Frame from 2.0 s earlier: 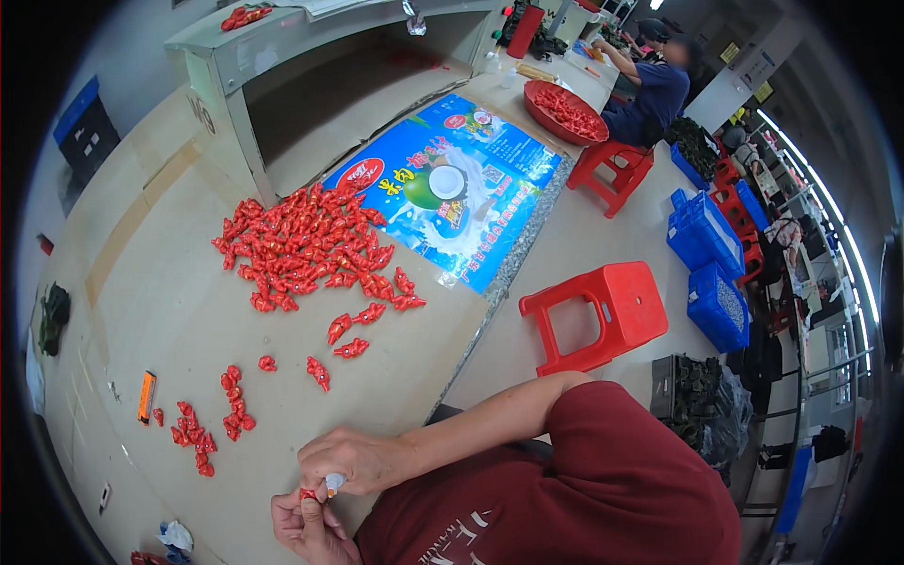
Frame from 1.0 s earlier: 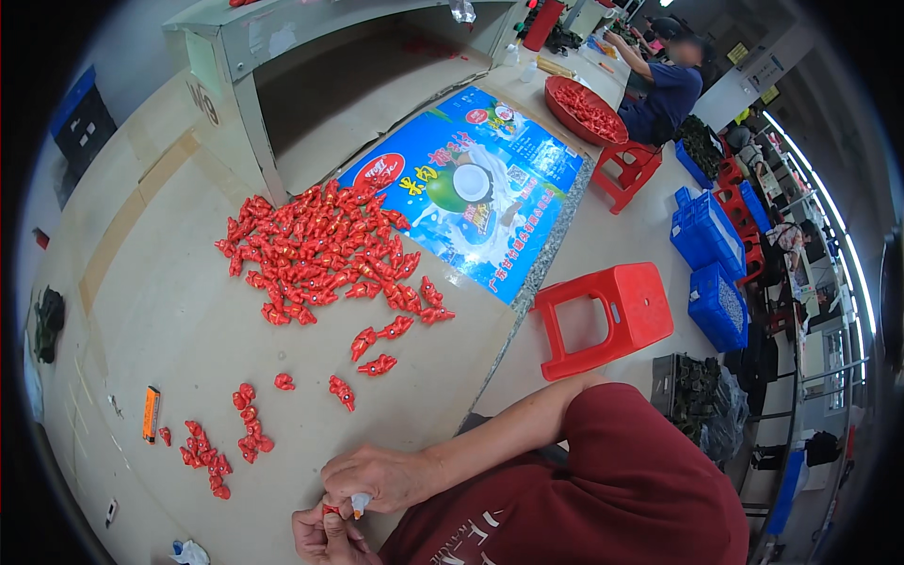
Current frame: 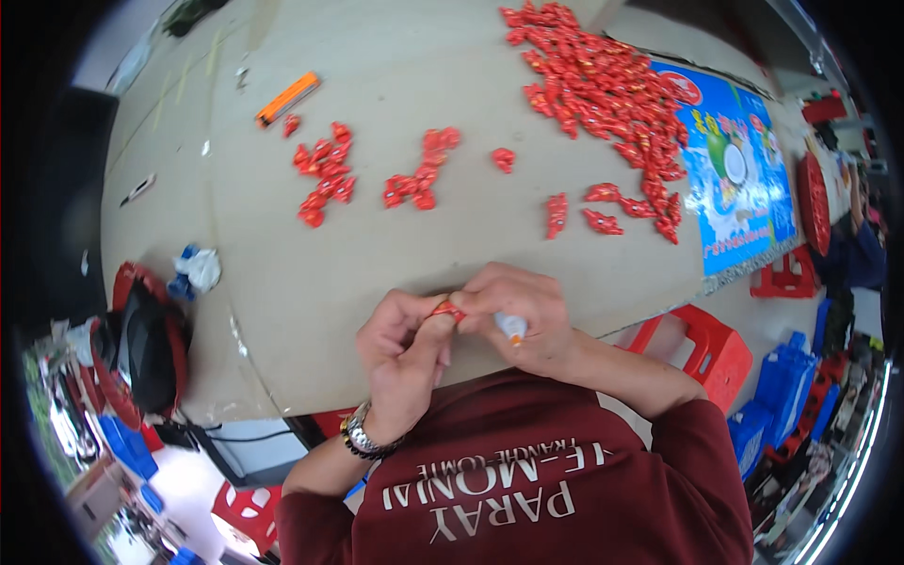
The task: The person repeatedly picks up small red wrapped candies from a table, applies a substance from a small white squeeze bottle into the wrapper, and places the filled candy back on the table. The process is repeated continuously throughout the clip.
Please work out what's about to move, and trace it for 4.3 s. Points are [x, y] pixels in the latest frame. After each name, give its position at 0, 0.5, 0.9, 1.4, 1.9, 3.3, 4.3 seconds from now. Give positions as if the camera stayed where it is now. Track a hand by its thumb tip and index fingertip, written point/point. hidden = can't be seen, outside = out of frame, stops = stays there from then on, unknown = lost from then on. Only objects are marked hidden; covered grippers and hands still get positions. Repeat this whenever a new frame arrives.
small white squeeze bottle with orange needle tip: [511, 326] [635, 252] [661, 205] [672, 233] [549, 269] [529, 321] [525, 326]
elongated red candy-like piece: [448, 311] [560, 231] [603, 239] stops
small tapered red candy-like piece: [311, 213] [311, 213] [308, 208] [305, 201] [410, 314] [442, 321] [441, 321]
left hand: [440, 313]/[441, 310] [432, 303]/[410, 269] [338, 222]/[304, 200] [313, 206]/[301, 196] [390, 319]/[419, 305] [411, 312]/[440, 319] [406, 309]/[442, 321]
right hand: [459, 322]/[465, 307] [582, 235]/[584, 225] [630, 189]/[631, 177] [626, 222]/[633, 186] [531, 295]/[536, 245] [543, 325]/[542, 322] [531, 337]/[549, 331]

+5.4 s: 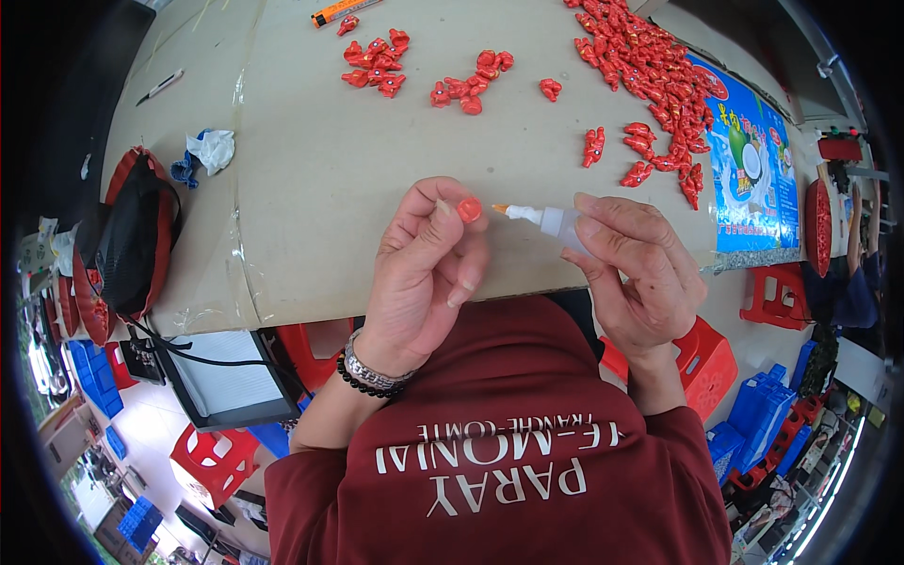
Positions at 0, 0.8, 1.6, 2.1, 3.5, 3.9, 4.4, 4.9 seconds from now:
small white squeeze bottle with orange needle tip: [564, 226] [560, 229] [555, 237] [570, 225] [576, 207] [574, 219] [574, 205] [569, 205]
small tapered red candy-like piece: [469, 209] [463, 208] [456, 207] [457, 208] [472, 215] [471, 215] [476, 219] [482, 223]
small rounded red candy-like piece: [549, 89] [549, 89] [549, 89] [549, 89] [506, 200] [504, 202] [500, 215] [499, 223]
left hand: [441, 200]/[463, 198] [453, 209]/[456, 190] [447, 209]/[444, 191] [447, 210]/[447, 194] [458, 219]/[471, 201] [455, 219]/[471, 203] [467, 224]/[474, 208] [476, 234]/[473, 222]
right hand: [585, 243]/[586, 228] [565, 248]/[589, 235] [560, 255]/[584, 244] [576, 240]/[589, 220] [519, 209]/[512, 185] [519, 208]/[522, 191] [515, 207]/[518, 201] [506, 213]/[514, 212]

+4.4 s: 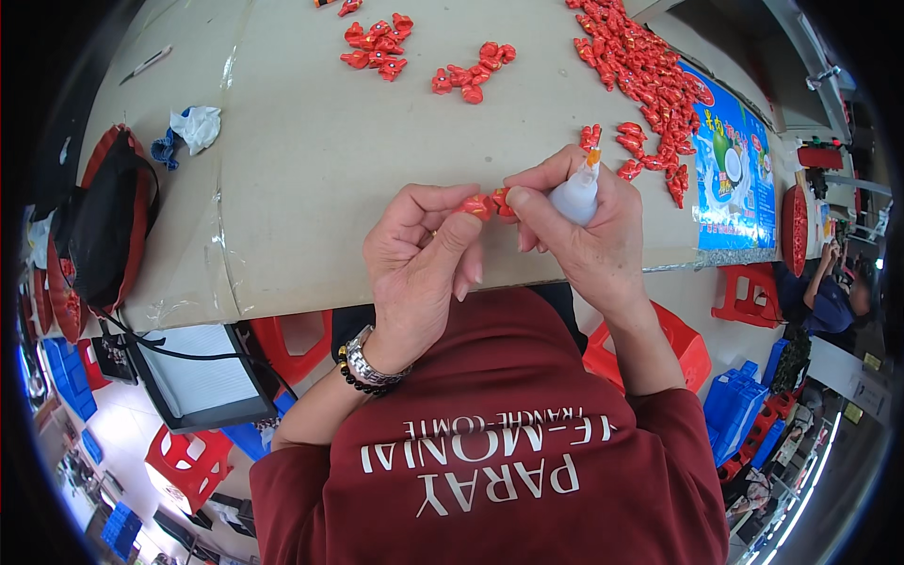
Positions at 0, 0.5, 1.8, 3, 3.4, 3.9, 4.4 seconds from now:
small white squeeze bottle with orange needle tip: [575, 196] [569, 196] [555, 188] [516, 214] [514, 224] [511, 235] [539, 222]
small tapered red candy-like piece: [476, 206] [482, 211] [490, 215] [449, 223] [460, 228] [459, 233] [470, 215]
small rounded red candy-like piece: [503, 203] [500, 211] [508, 217] [481, 224] [491, 224] [487, 225] [503, 212]
left hand: [468, 211]/[473, 196] [475, 222]/[472, 210] [487, 224]/[478, 215] [449, 223]/[438, 217] [459, 231]/[446, 229] [452, 233]/[437, 232] [465, 222]/[464, 201]
right hand: [517, 196]/[519, 190] [506, 202]/[514, 201] [503, 201]/[515, 206] [484, 227]/[493, 223] [486, 233]/[496, 227] [478, 239]/[493, 231] [500, 219]/[502, 217]

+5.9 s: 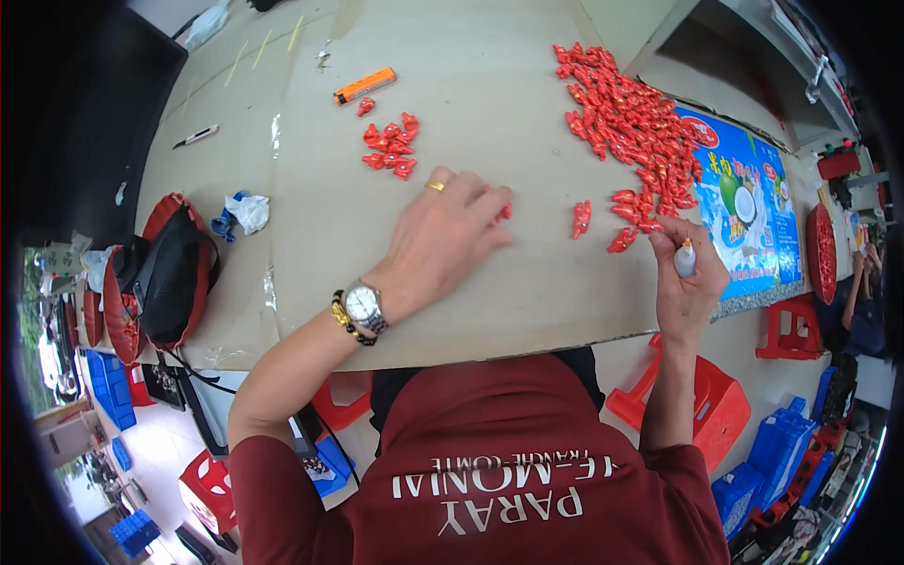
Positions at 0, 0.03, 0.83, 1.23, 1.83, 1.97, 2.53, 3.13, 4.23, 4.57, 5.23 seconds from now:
small white squeeze bottle with orange needle tip: [685, 260] [684, 260] [676, 275] [652, 273] [608, 270] [592, 270] [588, 290] [557, 307] stops
small tapered red candy-like piece: hidden hidden hidden [363, 253] [356, 259] [377, 265] [488, 295] stops
bunch of rounded red candy-like pieces: [503, 212] [501, 213] [465, 219] stops
bunch of tapered red candy-like pieces: [391, 145] [391, 145] [386, 196] [384, 226] stops
left hand: [501, 228]/[504, 190] [505, 236]/[508, 197] [413, 201]/[424, 169] [372, 266]/[361, 216] [371, 261]/[349, 246] [392, 277]/[371, 263] [452, 289]/[488, 275] [447, 278]/[488, 290] [453, 280]/[485, 297] stops
right hand: [656, 232]/[667, 222] [654, 233]/[665, 223] [639, 248]/[649, 236] [605, 255]/[615, 242] [579, 276]/[590, 229] [569, 284]/[583, 231] [577, 309]/[602, 281] [564, 317]/[579, 306] [560, 315]/[573, 306] unknown

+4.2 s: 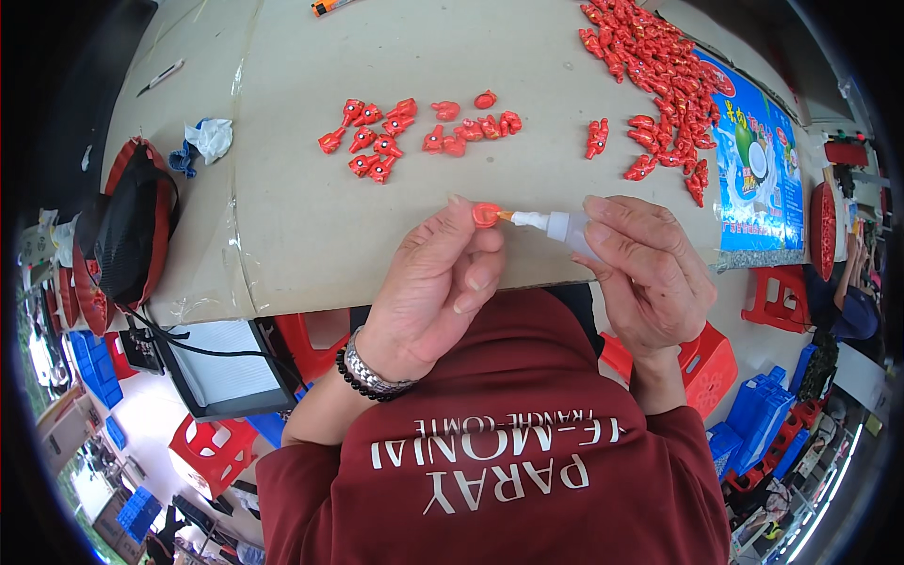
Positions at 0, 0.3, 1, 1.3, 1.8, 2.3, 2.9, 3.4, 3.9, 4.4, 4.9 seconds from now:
small white squeeze bottle with orange needle tip: [573, 230] [575, 229] [578, 227] [583, 228] [581, 227] [584, 229] [584, 234] [575, 234] [570, 240] [639, 126] [534, 116]
small tapered red candy-like piece: [484, 215] [486, 214] [485, 214] [485, 214] [483, 213] [479, 214] [471, 218] [464, 212] [461, 209] [455, 194] [446, 189]
small rounded red candy-like piece: [510, 123] [510, 123] [510, 123] [510, 123] [510, 123] [510, 123] [510, 123] [510, 123] [510, 123] [510, 123] [517, 144]
left hand: [450, 195]/[489, 216] [453, 196]/[490, 219] [449, 201]/[487, 213] [453, 203]/[485, 208] [450, 200]/[482, 205] [464, 217]/[473, 209] [474, 229]/[465, 211] [462, 222]/[454, 205] [453, 214]/[453, 198] [438, 196]/[452, 192] [425, 194]/[446, 187]

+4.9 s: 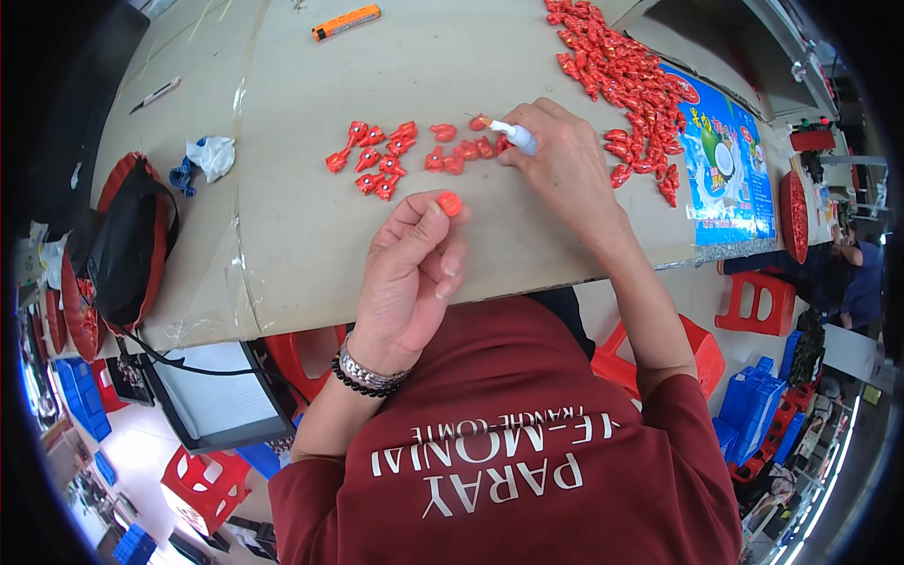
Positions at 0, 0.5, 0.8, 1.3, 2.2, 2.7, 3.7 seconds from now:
small white squeeze bottle with orange needle tip: [520, 137] [589, 181] [570, 202] [567, 209] [534, 222] [511, 219] [512, 224]
small tapered red candy-like piece: [449, 203] [474, 217] [480, 216] [491, 216] [467, 239] [449, 234] [449, 235]
small rounded red candy-like piece: [513, 163] [523, 184] [515, 204] [509, 209] [473, 236] [454, 235] [454, 238]
left hand: [430, 209]/[449, 202] [459, 219]/[468, 214] [468, 218]/[475, 212] [480, 221]/[483, 215] [459, 243]/[459, 240] [434, 234]/[429, 237] [434, 234]/[428, 239]
right hand: [509, 155]/[512, 130] [535, 170]/[522, 170] [529, 193]/[522, 201] [525, 203]/[523, 204] [497, 228]/[500, 235] [485, 219]/[479, 228] [486, 224]/[478, 234]

